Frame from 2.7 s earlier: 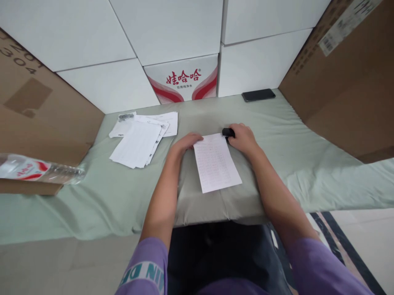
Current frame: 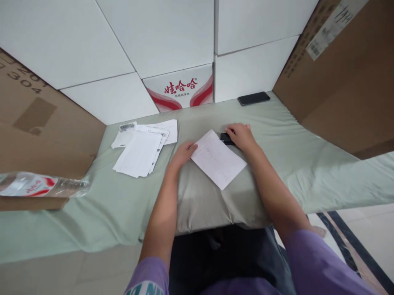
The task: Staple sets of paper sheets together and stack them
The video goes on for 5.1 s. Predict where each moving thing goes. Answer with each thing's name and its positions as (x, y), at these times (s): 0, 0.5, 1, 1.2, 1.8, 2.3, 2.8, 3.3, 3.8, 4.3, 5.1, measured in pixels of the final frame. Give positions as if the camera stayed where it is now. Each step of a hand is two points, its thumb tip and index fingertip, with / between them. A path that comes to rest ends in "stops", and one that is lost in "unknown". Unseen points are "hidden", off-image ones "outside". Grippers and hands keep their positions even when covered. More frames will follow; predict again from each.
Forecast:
set of printed paper sheets: (218, 159) (204, 150) (267, 110) (264, 116) (256, 108) (251, 115) (252, 111) (252, 117) stops
set of printed paper sheets: (137, 153) (137, 153) (137, 153) (137, 153) (137, 153) (137, 153) (137, 153) (137, 153) (137, 153) (137, 152) (198, 137)
left hand: (197, 146)/(196, 151) (179, 138)/(176, 146) (182, 138)/(185, 139) (185, 139)/(186, 140) (185, 140)/(187, 141) (185, 139)/(187, 141) (185, 140)/(187, 141) (185, 139)/(187, 142) (163, 143)/(156, 139) (160, 150)/(156, 145) (188, 142)/(188, 139)
right hand: (227, 130)/(229, 137) (213, 143)/(215, 147) (275, 125)/(274, 123) (266, 126)/(269, 122) (271, 122)/(268, 118) (263, 124)/(268, 117) (265, 119)/(268, 114) (274, 120)/(270, 118) (265, 116)/(277, 109) (200, 143)/(200, 137) (208, 141)/(206, 141)

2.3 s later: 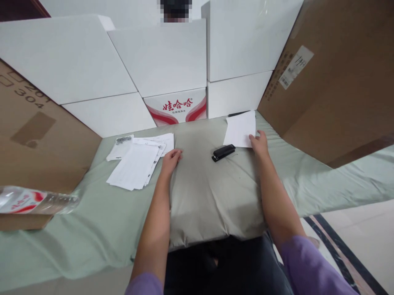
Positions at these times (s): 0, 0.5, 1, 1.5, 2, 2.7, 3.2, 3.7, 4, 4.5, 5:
set of printed paper sheets: (132, 166) (132, 166) (132, 166) (132, 166) (132, 164) (192, 149) (191, 151) (191, 144) (193, 149) (192, 153) (188, 159)
left hand: (181, 152)/(182, 153) (181, 152)/(183, 153) (181, 152)/(183, 154) (159, 155)/(152, 151) (157, 162)/(152, 157) (184, 154)/(184, 151) (160, 162)/(153, 157) unknown
right hand: (250, 138)/(254, 131) (251, 134)/(254, 129) (260, 134)/(256, 133) (252, 131)/(261, 125) (195, 155)/(196, 149) (202, 153)/(201, 153) (204, 152)/(202, 151) (205, 147)/(204, 146) (200, 152)/(202, 149) (200, 151)/(202, 143) (196, 152)/(198, 143)

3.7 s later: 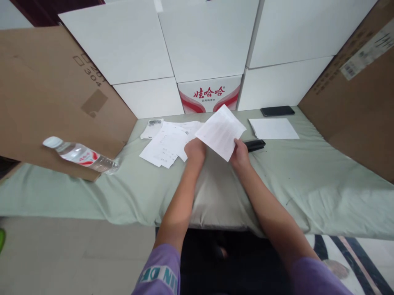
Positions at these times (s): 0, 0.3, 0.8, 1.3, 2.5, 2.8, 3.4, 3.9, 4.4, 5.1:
set of printed paper sheets: (220, 132) (221, 138) (220, 141) (217, 146) (215, 164) (214, 166) (244, 179) (247, 184) (251, 179) (253, 178)
right hand: (233, 138)/(231, 137) (226, 143)/(228, 140) (226, 141)/(230, 134) (226, 139)/(228, 131) (221, 144)/(217, 146) (220, 147)/(217, 150) (246, 159)/(250, 164) (245, 160)/(250, 164) (250, 156)/(249, 160) (254, 155)/(252, 158)

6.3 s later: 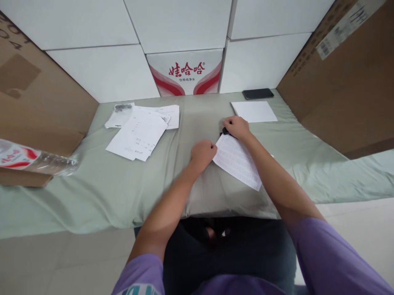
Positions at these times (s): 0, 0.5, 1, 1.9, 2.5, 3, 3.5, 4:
black stapler: (227, 130) (234, 131) (233, 131) (228, 131) (237, 131) (239, 131) (234, 132) (234, 130)
set of printed paper sheets: (237, 161) (238, 163) (237, 162) (236, 163) (236, 164) (236, 165) (238, 163) (216, 167)
left hand: (213, 146)/(212, 152) (213, 146)/(212, 152) (213, 146)/(212, 152) (213, 147)/(212, 152) (213, 148)/(212, 152) (213, 148)/(211, 152) (213, 148)/(212, 153) (199, 142)/(198, 147)
right hand: (225, 124)/(226, 129) (224, 124)/(223, 127) (223, 123)/(222, 127) (224, 117)/(226, 130) (215, 114)/(215, 120) (217, 120)/(215, 121) (224, 108)/(222, 116) (238, 119)/(238, 127)

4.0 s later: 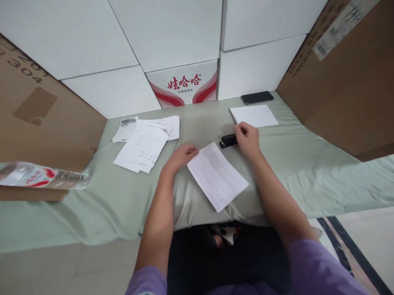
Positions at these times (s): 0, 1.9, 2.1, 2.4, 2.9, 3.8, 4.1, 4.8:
set of printed paper sheets: (217, 175) (267, 110) (260, 112) (251, 115) (253, 109) (244, 114) (249, 116) (249, 116)
set of paper sheets with handwriting: (140, 148) (140, 148) (140, 148) (140, 148) (140, 148) (140, 148) (136, 148) (188, 138)
left hand: (199, 151)/(198, 156) (190, 142)/(188, 144) (189, 142)/(188, 144) (189, 142)/(188, 144) (189, 142)/(188, 144) (177, 138)/(177, 139) (163, 143)/(159, 140) (202, 147)/(203, 145)
right hand: (235, 127)/(236, 135) (287, 106)/(289, 104) unknown

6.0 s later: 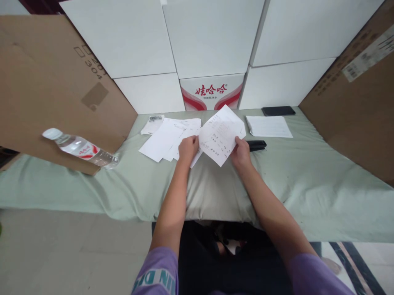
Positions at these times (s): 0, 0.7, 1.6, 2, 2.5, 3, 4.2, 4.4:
set of paper sheets with handwriting: (220, 136) (206, 153) (214, 140) (215, 147) (219, 148) (220, 145) (217, 169) (222, 174)
left hand: (197, 139)/(198, 143) (190, 132)/(191, 142) (206, 140)/(205, 134) (206, 136)/(206, 135) (208, 137)/(207, 137) (207, 135)/(205, 136) (208, 146)/(204, 151) (211, 151)/(208, 153)
right hand: (235, 136)/(234, 136) (223, 145)/(219, 142) (230, 137)/(232, 124) (232, 137)/(231, 131) (243, 131)/(234, 131) (242, 134)/(232, 137) (228, 143)/(228, 152) (230, 147)/(229, 155)

